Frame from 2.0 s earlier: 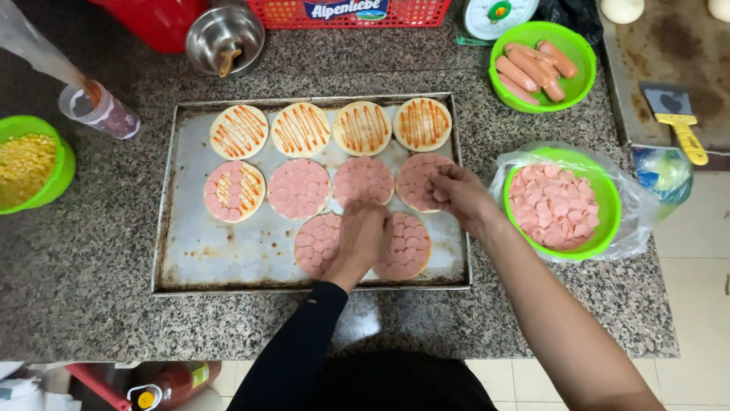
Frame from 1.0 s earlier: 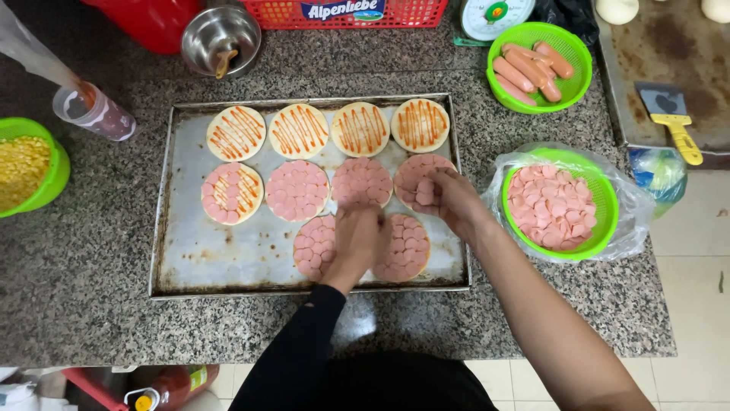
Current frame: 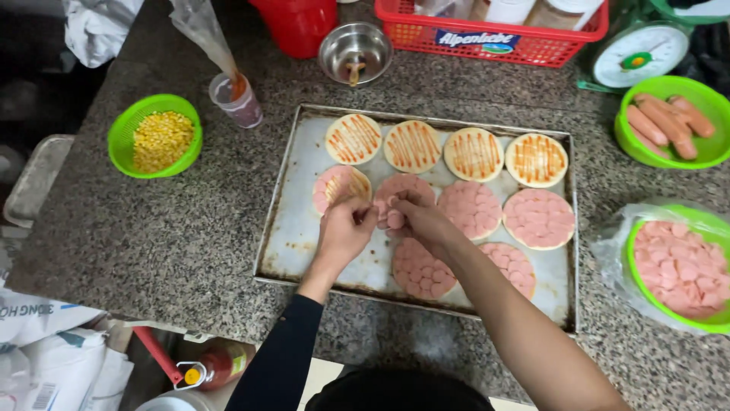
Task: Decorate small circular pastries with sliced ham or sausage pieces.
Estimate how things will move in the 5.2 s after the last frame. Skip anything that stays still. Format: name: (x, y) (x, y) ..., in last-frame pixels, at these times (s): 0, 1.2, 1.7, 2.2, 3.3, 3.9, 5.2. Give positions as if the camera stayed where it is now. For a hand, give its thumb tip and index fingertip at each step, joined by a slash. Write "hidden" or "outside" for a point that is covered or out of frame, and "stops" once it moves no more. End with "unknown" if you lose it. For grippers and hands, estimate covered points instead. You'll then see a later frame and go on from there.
handful of pink sausage slices: (391, 216) (361, 183) (359, 181) (355, 185) (355, 182) (355, 185) (346, 192)
left hand: (375, 211)/(371, 210) (320, 165)/(314, 169) (343, 165)/(340, 164) (340, 165)/(337, 163) (308, 177)/(306, 180) (310, 177)/(304, 182) (307, 178)/(302, 187)
right hand: (392, 198)/(385, 202) (371, 163)/(363, 171) (366, 167)/(356, 159) (359, 167)/(346, 177) (357, 171)/(351, 180) (357, 174)/(351, 182) (350, 177)/(340, 189)

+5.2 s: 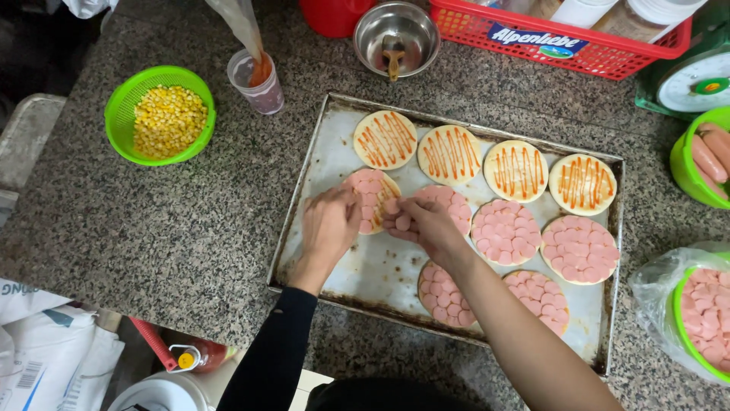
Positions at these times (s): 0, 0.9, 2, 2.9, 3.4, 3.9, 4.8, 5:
handful of pink sausage slices: (398, 215) (389, 212) (392, 213) (391, 213) (398, 217) (392, 209) (408, 203) (407, 202)
left hand: (359, 199)/(352, 208) (374, 209)/(375, 205) (375, 199)/(375, 192) (349, 198)/(342, 204) (388, 211)/(400, 194) (387, 203)/(385, 203) (373, 174)/(368, 175) (371, 172)/(363, 176)
right hand: (404, 199)/(391, 210) (394, 202)/(386, 204) (396, 199)/(387, 201) (396, 199)/(388, 205) (399, 205)/(390, 203) (398, 199)/(387, 205) (415, 197)/(408, 199) (419, 194)/(407, 197)

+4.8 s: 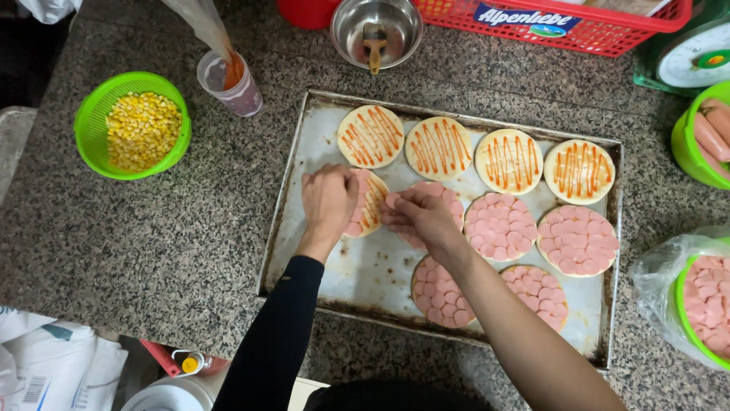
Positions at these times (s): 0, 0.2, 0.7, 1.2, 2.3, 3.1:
handful of pink sausage slices: (392, 204) (392, 204) (389, 207) (391, 206) (419, 199) (413, 205)
left hand: (355, 177)/(349, 178) (351, 176)/(343, 180) (386, 203)/(389, 194) (388, 202)/(384, 200) (376, 179)/(372, 182) (380, 189)/(380, 186)
right hand: (400, 199)/(392, 200) (403, 195)/(391, 199) (400, 194)/(389, 202) (405, 193)/(390, 202) (430, 187)/(418, 192) (416, 194)/(407, 197)

